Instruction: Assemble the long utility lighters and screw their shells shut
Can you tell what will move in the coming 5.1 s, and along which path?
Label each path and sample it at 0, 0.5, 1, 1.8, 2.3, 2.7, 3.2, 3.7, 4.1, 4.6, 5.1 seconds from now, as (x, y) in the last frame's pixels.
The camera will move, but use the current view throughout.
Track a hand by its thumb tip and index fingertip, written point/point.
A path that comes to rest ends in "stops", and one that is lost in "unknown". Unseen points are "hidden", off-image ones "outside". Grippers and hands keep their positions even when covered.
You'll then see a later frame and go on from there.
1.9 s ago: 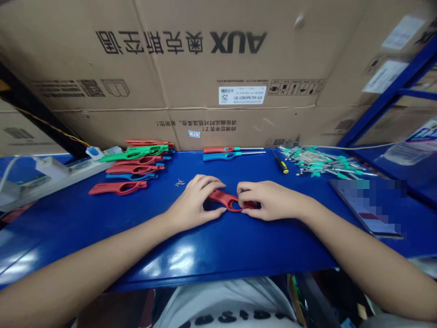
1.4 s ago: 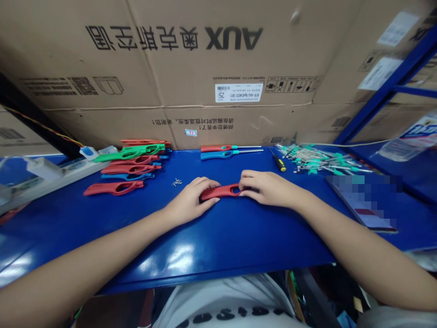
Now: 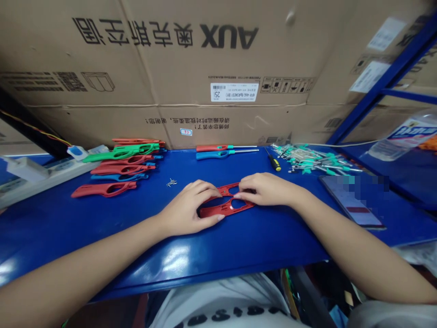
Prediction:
metal nozzle tube with green tip and wires: hidden hidden hidden (326, 119) (280, 161) (271, 174) (236, 199) (255, 197) (254, 194) (252, 192) (253, 198)
left hand: (222, 217)/(225, 198) (217, 207)/(223, 200) (217, 206)/(223, 200) (219, 209)/(225, 201) (219, 210)/(225, 201) (219, 211)/(225, 201) (218, 211)/(223, 203) (212, 212)/(216, 200) (226, 223)/(221, 213) (221, 212)/(220, 209) (219, 199)/(217, 202)
right hand: (237, 195)/(245, 197) (314, 158)/(307, 152) (313, 161)/(309, 158) (318, 125)/(317, 119) (293, 131)/(294, 135) (261, 152)/(262, 154) (232, 202)/(228, 199) (263, 197)/(258, 193) (259, 197)/(256, 196) (256, 196)/(251, 195) (259, 202)/(253, 202)

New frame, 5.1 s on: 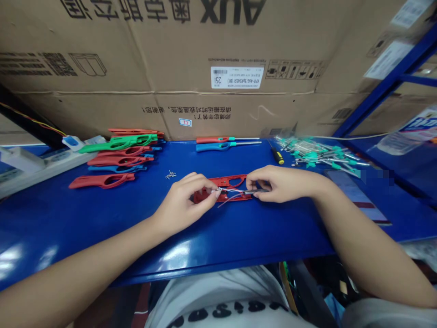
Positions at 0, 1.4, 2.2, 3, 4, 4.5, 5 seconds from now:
metal nozzle tube with green tip and wires: (254, 191) (251, 194) (252, 193) (252, 196) (249, 197) (238, 197) (238, 199)
left hand: (219, 193)/(217, 195) (222, 200)/(224, 192) (214, 190)/(225, 186) (218, 195)/(221, 193) (217, 193)/(220, 193) stops
right hand: (260, 196)/(254, 195) (252, 198)/(241, 197) (254, 196)/(243, 186) (256, 199)/(261, 198) (245, 200)/(251, 194) (235, 200)/(232, 197) (236, 199)/(235, 199)

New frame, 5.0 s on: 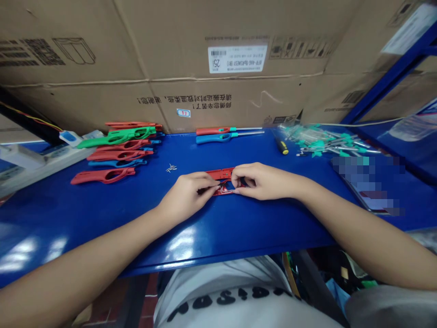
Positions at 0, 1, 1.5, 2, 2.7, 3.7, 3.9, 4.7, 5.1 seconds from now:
metal nozzle tube with green tip and wires: (240, 190) (246, 188) (286, 174) (282, 172) (282, 171) (245, 188) (245, 188) (254, 183) (267, 181)
left hand: (219, 187)/(222, 188) (215, 196)/(219, 189) (218, 197)/(222, 184) (217, 197)/(225, 187) (217, 197)/(224, 191) (213, 201)/(229, 196) (212, 201)/(229, 197) (211, 197)/(229, 192) (209, 196)/(227, 191)
right hand: (239, 191)/(237, 191) (239, 196)/(238, 194) (235, 186)/(236, 188) (233, 185)/(234, 187) (232, 191)/(234, 187) (242, 191)/(239, 191) (244, 190)/(238, 194) (245, 169)/(239, 170) (304, 142)/(299, 136)

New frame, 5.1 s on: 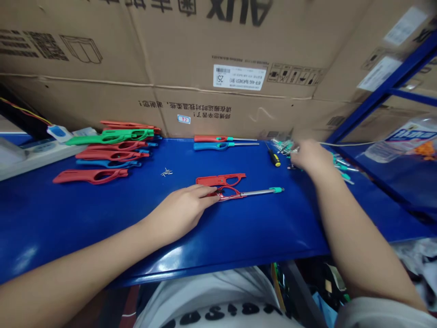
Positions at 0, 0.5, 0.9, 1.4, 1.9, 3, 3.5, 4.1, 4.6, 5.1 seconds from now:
red lighter shell half (base): (222, 195) (222, 195) (221, 195) (221, 195) (221, 196) (220, 195) (218, 197) (209, 198) stops
metal nozzle tube with green tip and wires: (262, 191) (263, 192) (262, 192) (262, 193) (261, 193) (260, 194) (241, 197) hidden hidden hidden
green plastic trigger: hidden hidden hidden hidden (268, 172) (242, 185) (225, 193) (220, 194) stops
left hand: (205, 203)/(222, 199) (207, 202)/(220, 200) (208, 202)/(220, 200) (211, 205)/(220, 201) (211, 203)/(219, 202) (217, 203)/(216, 205) (215, 202)/(215, 204) (215, 202)/(217, 194) stops
right hand: (295, 157)/(291, 151) (296, 159)/(292, 154) (291, 151)/(288, 152) (293, 154)/(292, 156) (263, 164)/(263, 166) (247, 190)/(250, 189) (233, 194)/(233, 197) (229, 196)/(231, 199) stops

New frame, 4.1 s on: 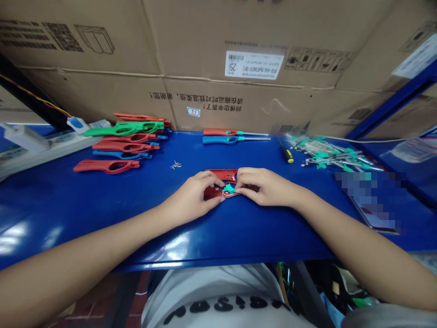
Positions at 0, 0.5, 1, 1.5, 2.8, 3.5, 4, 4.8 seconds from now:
red lighter shell half (base): (218, 192) (216, 192) (217, 193) (218, 193) (219, 194) (223, 198) (225, 198) (225, 178)
metal nozzle tube with green tip and wires: hidden hidden hidden hidden hidden (266, 183) (271, 185) (275, 183)
left hand: (223, 196)/(225, 189) (223, 196)/(224, 189) (224, 198)/(226, 190) (227, 199)/(227, 190) (226, 197)/(222, 195) (228, 204)/(231, 189) (222, 202)/(232, 190) (220, 194)/(236, 183)
right hand: (238, 191)/(240, 195) (239, 191)/(240, 196) (241, 192)/(242, 196) (236, 193)/(235, 192) (238, 198)/(232, 193) (298, 150)/(305, 141) (311, 152)/(313, 149) (296, 142)/(297, 141)

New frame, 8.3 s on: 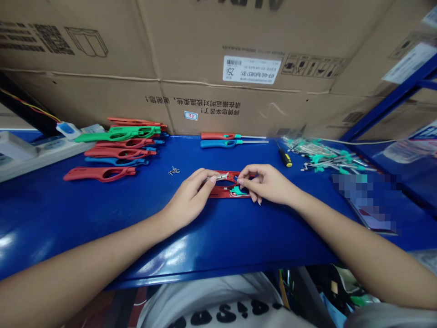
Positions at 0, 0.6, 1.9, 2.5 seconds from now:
left hand: (216, 178)/(223, 177) (221, 184)/(227, 179) (220, 180)/(226, 175) (222, 185)/(229, 178)

